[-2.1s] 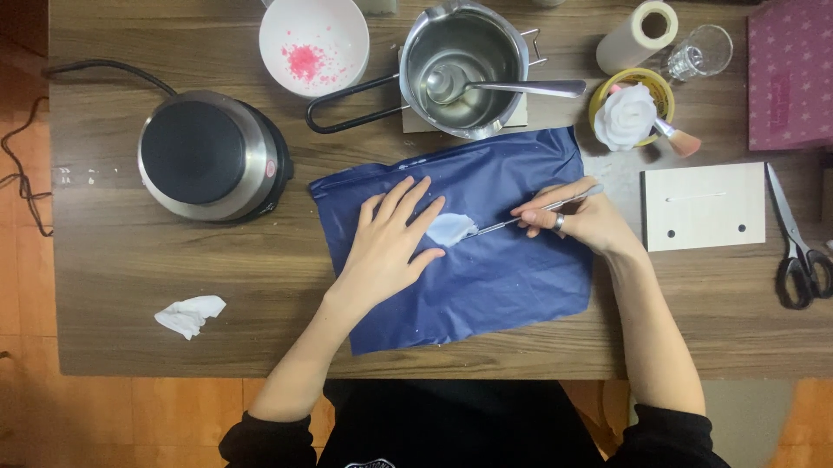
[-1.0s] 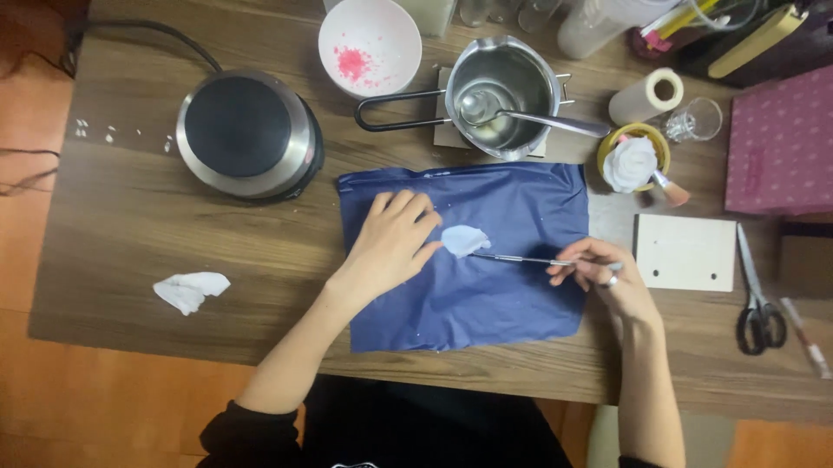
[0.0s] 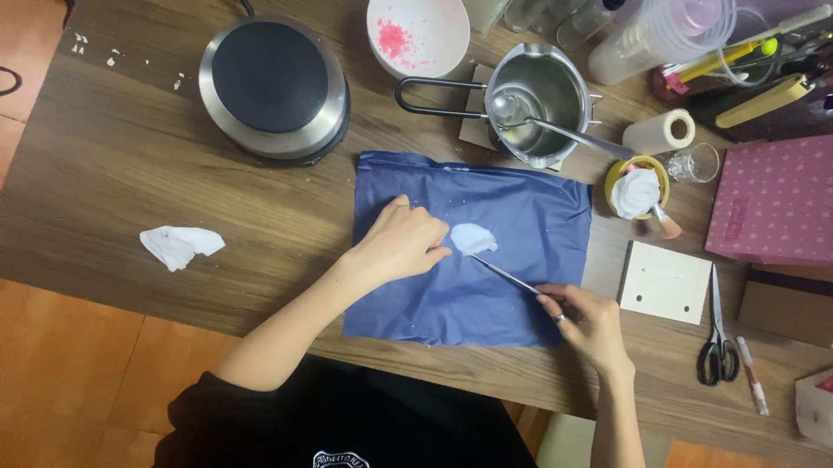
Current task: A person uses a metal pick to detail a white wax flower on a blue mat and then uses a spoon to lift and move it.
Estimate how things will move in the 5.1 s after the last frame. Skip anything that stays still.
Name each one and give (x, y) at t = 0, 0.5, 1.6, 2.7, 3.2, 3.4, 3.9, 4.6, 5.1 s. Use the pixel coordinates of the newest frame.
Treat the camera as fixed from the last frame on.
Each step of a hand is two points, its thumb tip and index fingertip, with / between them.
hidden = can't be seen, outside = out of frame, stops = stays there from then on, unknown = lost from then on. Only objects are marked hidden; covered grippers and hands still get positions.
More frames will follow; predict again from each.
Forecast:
thin metal pick: (523, 286) (522, 286) (524, 293) (517, 291) (515, 291) (515, 292) (507, 295) (511, 298) (518, 295)
right hand: (535, 298)/(533, 289) (530, 298)/(528, 290) (547, 313)/(542, 304) (530, 309)/(527, 295) (526, 306)/(522, 294) (529, 310)/(526, 299) (520, 313)/(516, 300) (526, 318)/(522, 305) (535, 317)/(531, 303)

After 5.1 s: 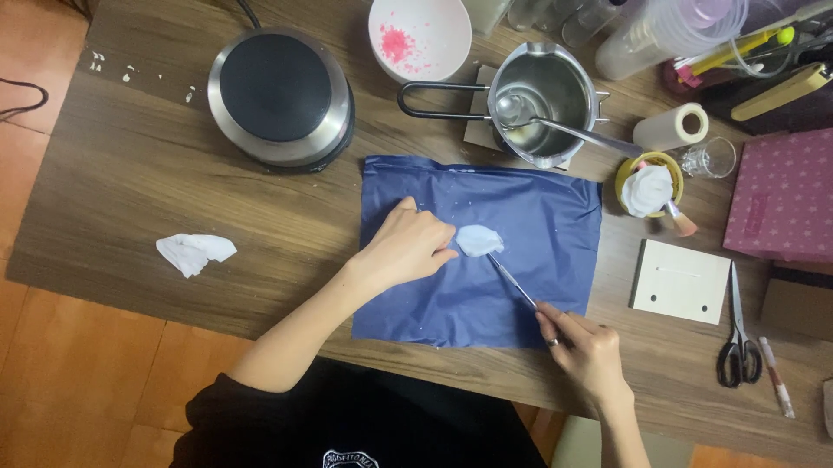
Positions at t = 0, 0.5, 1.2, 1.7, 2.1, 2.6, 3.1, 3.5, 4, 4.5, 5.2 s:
thin metal pick: (526, 296) (535, 294) (541, 290) (548, 278) (551, 265) (556, 248) (551, 245) (558, 247) (560, 251) (556, 250) (560, 258)
left hand: (455, 254)/(428, 254) (486, 267)/(477, 245) (482, 267)/(477, 221) (476, 266)/(481, 223) stops
right hand: (544, 319)/(540, 305) (555, 318)/(551, 306) (556, 306)/(551, 295) (556, 289)/(554, 285) (557, 271)/(556, 267) (561, 251)/(559, 247) (553, 245)/(552, 241) (567, 250)/(566, 246) (564, 251)/(563, 249) (552, 249)/(551, 247) (566, 260)/(565, 256)

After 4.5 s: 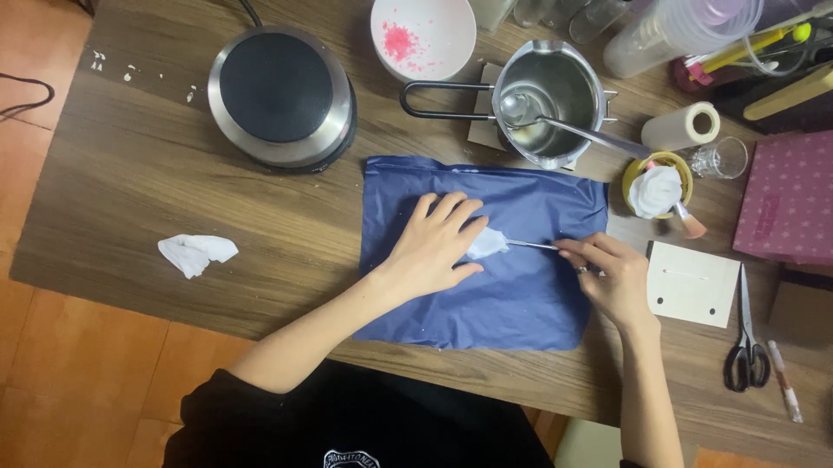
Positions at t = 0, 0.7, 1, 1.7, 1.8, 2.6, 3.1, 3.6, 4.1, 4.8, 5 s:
thin metal pick: (560, 248) (563, 256) (557, 260) (547, 267) (546, 268) (536, 277) (543, 285) (528, 289) (532, 292) stops
right hand: (555, 247)/(554, 245) (570, 259)/(568, 255) (558, 263)/(556, 259) (551, 269)/(546, 265) (547, 272)/(543, 267) (541, 284)/(537, 278) (549, 294)/(545, 289) (535, 297)/(533, 296) (539, 302)/(538, 300) stops

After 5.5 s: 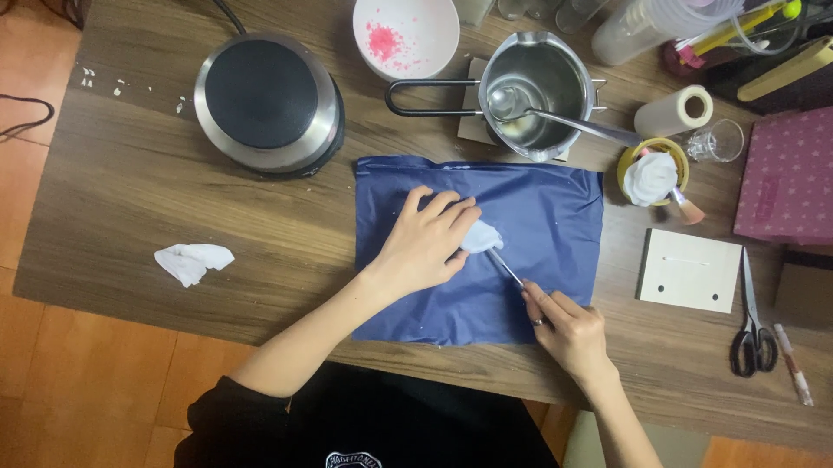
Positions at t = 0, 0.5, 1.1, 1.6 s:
left hand: (463, 251)/(476, 216) (462, 251)/(477, 215) (460, 254)/(478, 214) (473, 244)/(477, 245)
right hand: (530, 294)/(527, 290) (524, 293)/(521, 287) (528, 295)/(524, 288) (552, 298)/(545, 294)

